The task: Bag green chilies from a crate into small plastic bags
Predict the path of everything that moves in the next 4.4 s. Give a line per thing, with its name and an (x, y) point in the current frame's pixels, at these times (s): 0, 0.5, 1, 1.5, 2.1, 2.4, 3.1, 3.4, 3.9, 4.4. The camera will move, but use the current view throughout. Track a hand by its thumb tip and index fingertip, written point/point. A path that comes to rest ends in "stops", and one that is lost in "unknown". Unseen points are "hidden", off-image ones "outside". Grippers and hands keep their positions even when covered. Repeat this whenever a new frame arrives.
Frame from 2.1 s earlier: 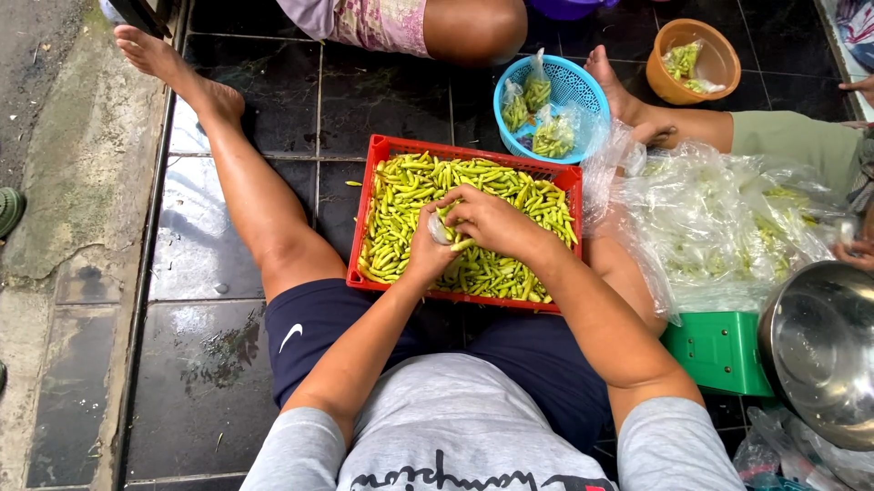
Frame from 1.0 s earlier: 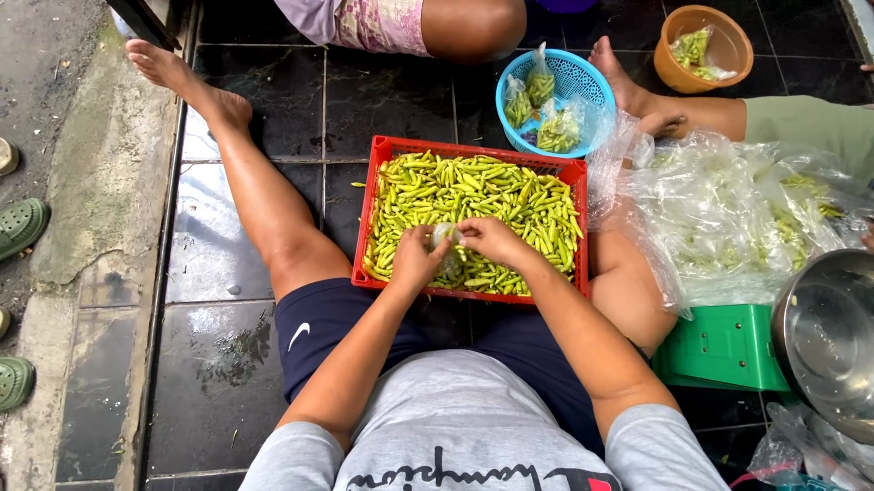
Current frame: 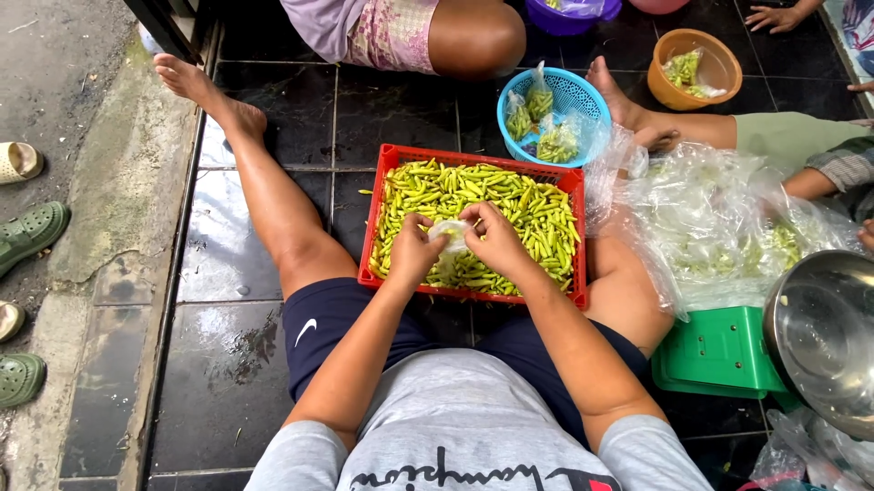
handful of green chilies: hidden hidden hidden hidden hidden (484, 246) (467, 216) (460, 222) (450, 229) (453, 227)
left hand: (450, 239)/(433, 228) (441, 227)/(430, 235) (466, 274)/(447, 233) (467, 257)/(449, 221) (469, 253)/(449, 219) (472, 253)/(452, 220) (480, 245)/(456, 216) (477, 245)/(453, 215) (477, 244)/(453, 216) (469, 246)/(442, 213)
right hand: (464, 235)/(460, 217) (465, 242)/(457, 233) (465, 244)/(452, 236) (488, 237)/(473, 227) (483, 276)/(475, 245) (481, 263)/(476, 241) (489, 216)/(467, 207) (475, 229)/(452, 216) (456, 219)/(439, 203) (464, 243)/(456, 216)

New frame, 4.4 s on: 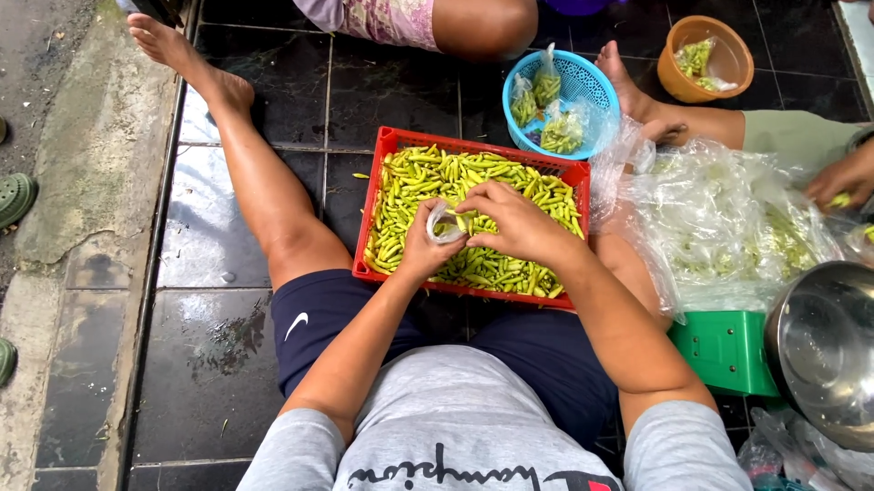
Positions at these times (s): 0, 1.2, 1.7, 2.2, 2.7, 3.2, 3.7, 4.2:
handful of green chilies: hidden hidden hidden (508, 205) (457, 207) (465, 208) (450, 220) hidden
right hand: (468, 241)/(459, 212) (491, 274)/(482, 221) (481, 261)/(475, 233) (505, 219)/(498, 209) (484, 221)/(469, 222) (479, 214)/(448, 200) (472, 214)/(435, 177) (472, 214)/(470, 198)

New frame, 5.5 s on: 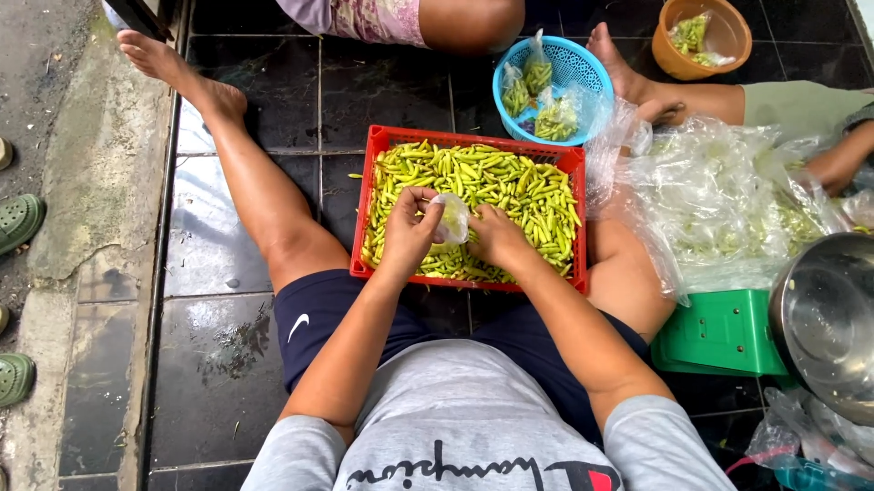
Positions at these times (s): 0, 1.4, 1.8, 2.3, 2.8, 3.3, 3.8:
small clear plastic bag of chilies: (449, 220) (442, 216) (436, 216) (431, 217) (440, 212) (436, 209) (468, 215)
left hand: (439, 202)/(434, 195) (434, 193)/(436, 191) (417, 190)/(423, 187) (414, 188)/(420, 184) (416, 193)/(416, 183) (421, 176)/(424, 160) (455, 269)/(452, 238)
right hand: (468, 245)/(469, 224) (446, 211)/(439, 185) (449, 205)/(438, 179) (437, 200)/(436, 178) (456, 194)/(457, 185) (442, 227)/(444, 203) (507, 168)/(532, 190)

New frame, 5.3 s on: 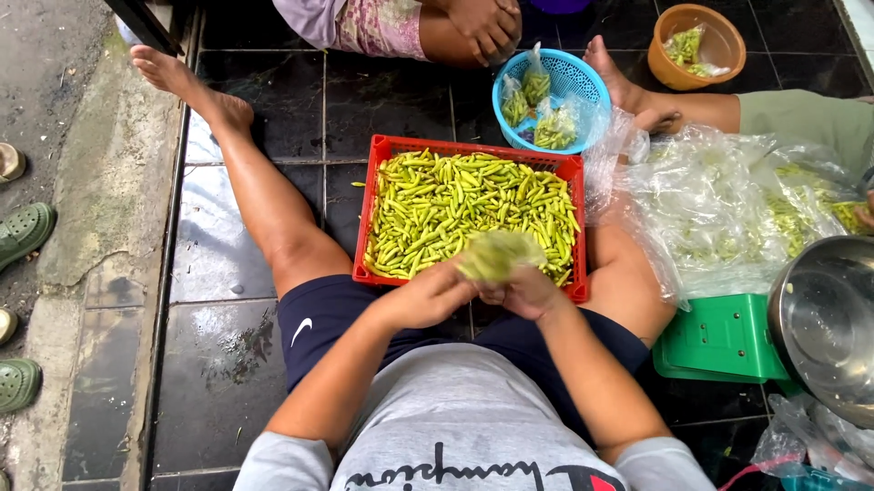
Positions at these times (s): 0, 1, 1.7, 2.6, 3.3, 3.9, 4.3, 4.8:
small clear plastic bag of chilies: (496, 258) (482, 262) (480, 271) (467, 298) (515, 304) (553, 128) stops
left hand: (473, 278)/(485, 274) (471, 242)/(440, 205) (484, 266)/(490, 231) (483, 272)/(476, 226) (344, 196)/(350, 178) (349, 202)/(365, 184) (357, 198)/(353, 199) (372, 210)/(368, 200)
right hand: (503, 252)/(497, 277) (476, 266)/(476, 255) (480, 261)/(490, 242) (475, 313)/(470, 276) (514, 297)/(504, 280) (601, 149)/(615, 144) (610, 235)/(630, 218) (656, 243)/(656, 242)

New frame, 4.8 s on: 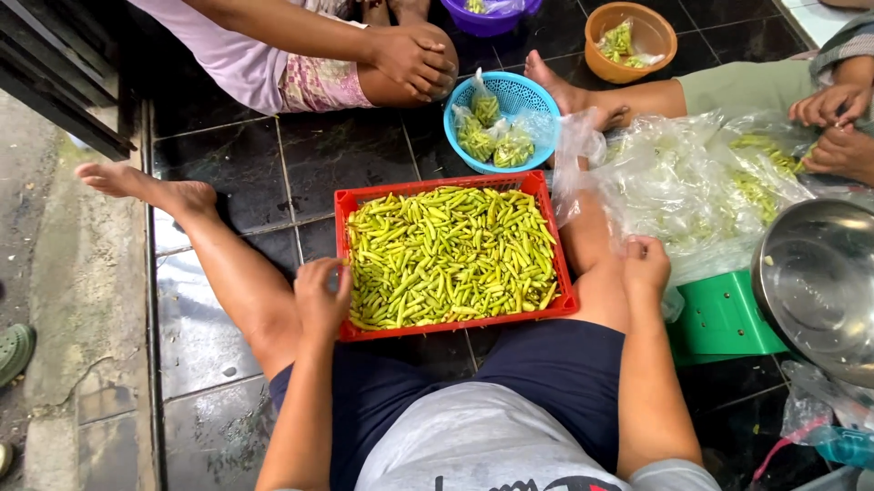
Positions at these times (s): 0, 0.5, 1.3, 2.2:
small empty clear plastic bag: (642, 270) (578, 287) (454, 287) (449, 304)
left hand: (348, 269)/(342, 259) (469, 335)/(469, 307) (460, 324)/(438, 339) (452, 327)/(452, 323)
right hand: (635, 238)/(635, 238) (612, 245)/(602, 245) (471, 309)/(466, 307) (473, 342)/(474, 318)

